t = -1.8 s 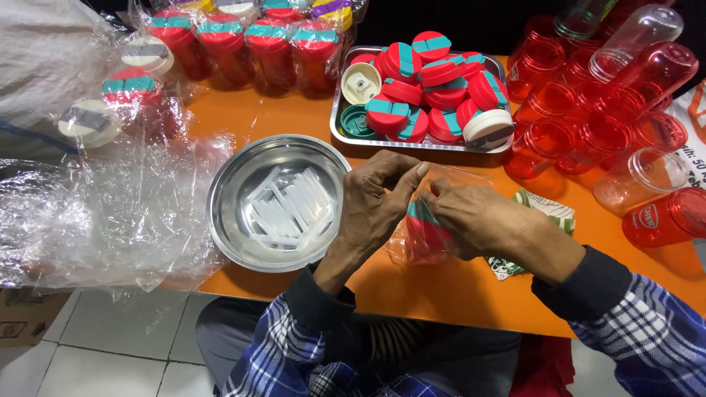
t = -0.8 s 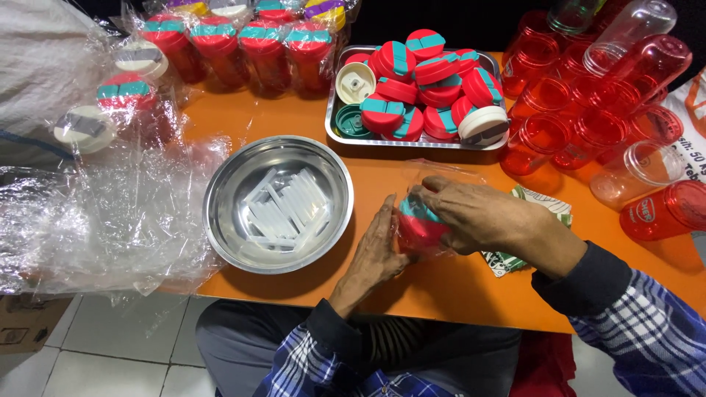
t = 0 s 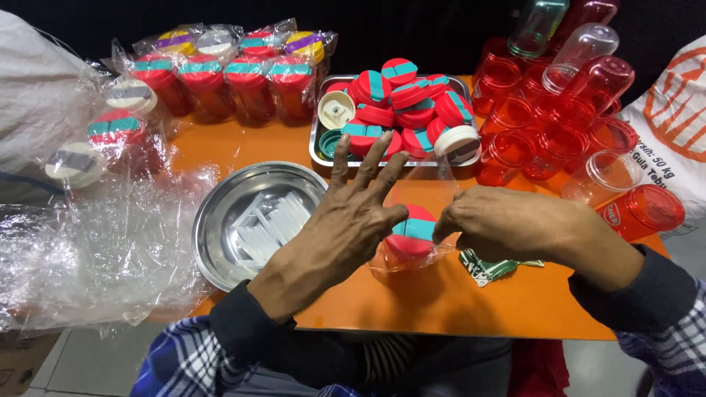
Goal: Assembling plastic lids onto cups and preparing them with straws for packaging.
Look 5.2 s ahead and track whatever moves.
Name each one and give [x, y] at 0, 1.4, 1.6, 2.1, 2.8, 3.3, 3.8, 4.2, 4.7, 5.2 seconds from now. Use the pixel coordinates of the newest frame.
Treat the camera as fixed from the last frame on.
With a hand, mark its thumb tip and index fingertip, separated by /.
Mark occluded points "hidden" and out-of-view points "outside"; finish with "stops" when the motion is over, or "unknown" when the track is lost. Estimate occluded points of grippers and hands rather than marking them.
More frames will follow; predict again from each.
clear plastic bag: [415, 216] [415, 215] [420, 216] [426, 212] [408, 230] [404, 231] [411, 220] [424, 213] [429, 219] [431, 211]
left hand: [366, 213]/[388, 223] [379, 222]/[361, 215] [380, 223]/[360, 217] [387, 220]/[373, 215] [384, 210]/[379, 217] [395, 212]/[385, 219] [394, 230]/[380, 219] [389, 230]/[382, 216] [385, 217]/[375, 217] [391, 235]/[372, 153]
right hand: [461, 249]/[435, 241] [485, 215]/[478, 205] [481, 213]/[491, 215] [499, 203]/[499, 189] [399, 253]/[423, 214] [421, 249]/[417, 229] [425, 209]/[435, 211] [500, 233]/[480, 201] [505, 214]/[498, 207] [548, 221]/[555, 136]

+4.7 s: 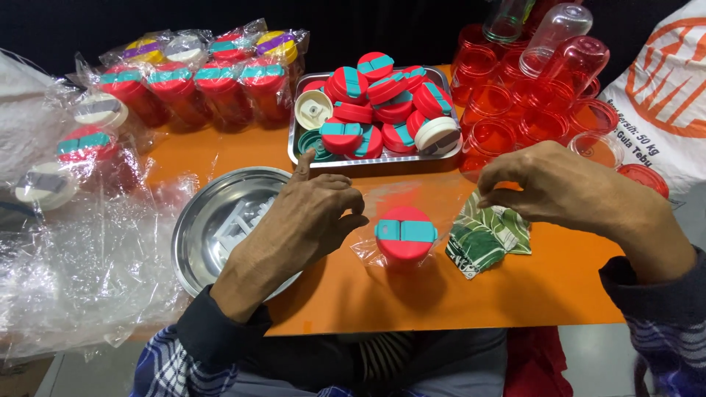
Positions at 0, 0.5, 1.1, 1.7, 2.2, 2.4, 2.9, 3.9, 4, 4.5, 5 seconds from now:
clear plastic bag: [408, 218] [406, 212] [406, 211] [405, 212] [403, 225] [404, 230] [409, 236] [416, 233] [415, 233] [409, 229] [405, 231]
left hand: [363, 219]/[354, 220] [368, 239]/[341, 156] [394, 224]/[384, 198] [389, 218]/[379, 217] [382, 226]/[382, 222] [379, 223]/[382, 223] [396, 247]/[376, 238] [405, 260]/[398, 204] [400, 263]/[399, 201] [400, 262]/[400, 200] [399, 261]/[393, 196]
right hand: [486, 207]/[480, 200] [529, 213]/[530, 126] [422, 251]/[430, 170] [416, 224]/[417, 204] [425, 231]/[425, 218] [429, 233]/[430, 225] [432, 232]/[436, 236] [446, 265]/[449, 263] [434, 263]/[435, 260] [428, 250]/[428, 243] [403, 267]/[432, 198]

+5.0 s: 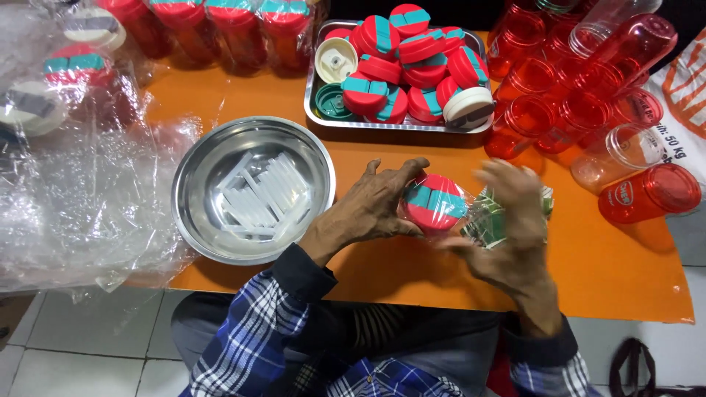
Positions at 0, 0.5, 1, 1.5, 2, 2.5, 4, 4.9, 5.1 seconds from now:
red cup with red and teal lid: [435, 205] [439, 205] [435, 207] [434, 208] [437, 203] [443, 194] [432, 199] [245, 63] [202, 57]
clear plastic bag: [439, 207] [430, 205] [426, 206] [428, 205] [431, 200] [441, 188] [430, 200] [241, 60] [200, 56]
left hand: [425, 238]/[428, 168] [399, 220]/[374, 192] [394, 206]/[390, 205] [397, 205]/[396, 205] [392, 204]/[394, 202] [427, 224]/[412, 182] [421, 224]/[419, 167] [188, 72]/[182, 75] [186, 94]/[183, 91]
right hand: [436, 245]/[480, 175] [418, 230]/[444, 172] [412, 237]/[450, 174] [410, 233]/[463, 179] [410, 221]/[469, 182] [429, 234]/[478, 186] [433, 232]/[446, 165] [230, 87]/[250, 16] [184, 77]/[207, 17]

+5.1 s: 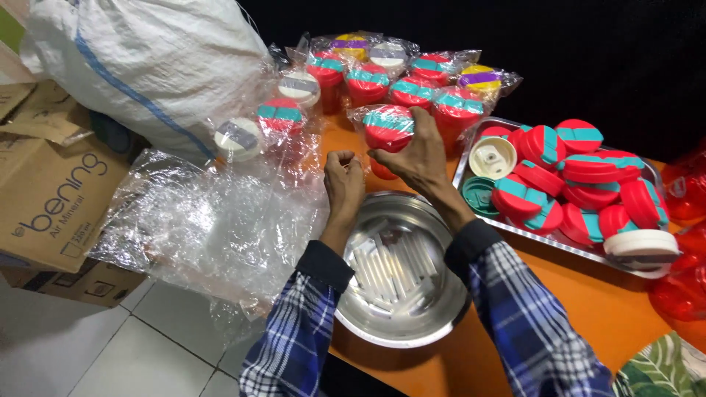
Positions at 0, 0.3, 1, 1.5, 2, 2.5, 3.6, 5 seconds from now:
red cup with red and teal lid: [388, 138] [364, 129] [354, 121] [355, 121] [354, 119] [352, 124] stops
clear plastic bag: [385, 135] [361, 127] [352, 120] [355, 120] [354, 119] [353, 127] stops
left hand: [356, 159]/[352, 155] [347, 155]/[342, 148] [350, 142]/[342, 131] [349, 149]/[338, 133] [346, 145]/[332, 134] [373, 160]/[355, 152] outside/[694, 338] outside
right hand: [368, 150]/[406, 106] [348, 140]/[381, 108] [338, 135]/[372, 102] [346, 138]/[386, 109] [348, 138]/[367, 136] [395, 159]/[409, 147] [688, 389]/outside outside

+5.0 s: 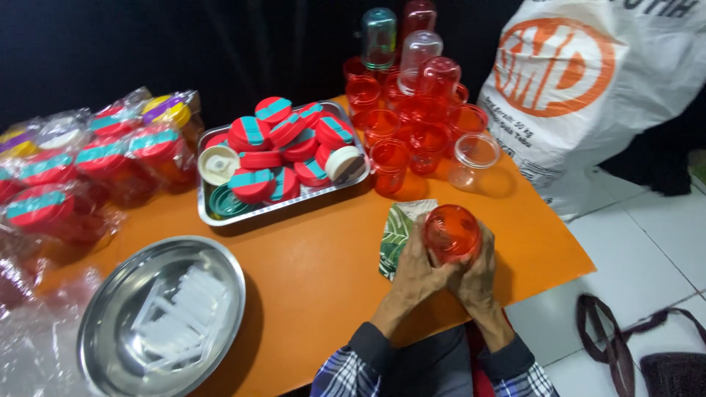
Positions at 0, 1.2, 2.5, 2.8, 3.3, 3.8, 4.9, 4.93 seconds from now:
translucent red cup with logo: [451, 236] [293, 237] [276, 259] [277, 261] [283, 259] stops
green leaf-patterned cloth: [402, 237] [378, 201] [312, 264] [304, 263] [314, 261] [307, 265] stops
left hand: [467, 259]/[428, 213] [284, 239]/[290, 230] [260, 234]/[268, 232] [249, 240]/[270, 240] [259, 239]/[270, 244] [259, 245]/[271, 238] stops
right hand: [462, 257]/[474, 214] [376, 206]/[377, 194] [294, 301]/[310, 294] [274, 308]/[269, 272] [324, 305]/[316, 312] [297, 301]/[284, 261] [284, 323]/[279, 259] [283, 320]/[277, 260]

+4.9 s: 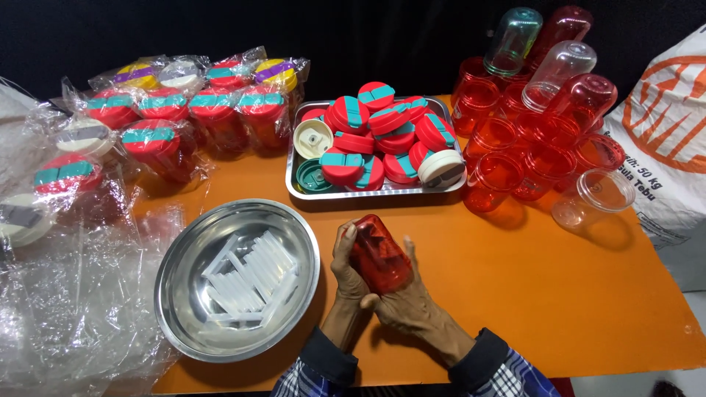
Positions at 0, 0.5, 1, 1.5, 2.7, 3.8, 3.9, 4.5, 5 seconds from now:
translucent red cup with logo: [378, 255] [380, 254] [384, 251] [376, 250] [357, 235] [403, 268] [398, 261] [388, 255] [387, 254]
green leaf-patterned cloth: [381, 257] [382, 260] [387, 259] [377, 251] [405, 263] [410, 222] [410, 215] stops
left hand: [352, 226]/[361, 227] [350, 226]/[367, 224] [366, 227]/[365, 224] [357, 228]/[361, 225] [332, 212]/[343, 225] [401, 261]/[410, 234] [393, 251]/[398, 231] [381, 235]/[386, 221] [378, 228]/[388, 217]
right hand: [359, 310]/[361, 246] [364, 310]/[355, 245] [365, 304]/[359, 244] [364, 304]/[355, 246] [433, 246]/[433, 239] [437, 226]/[412, 229] [430, 233]/[411, 217] [415, 238]/[406, 209] [409, 238]/[395, 220]

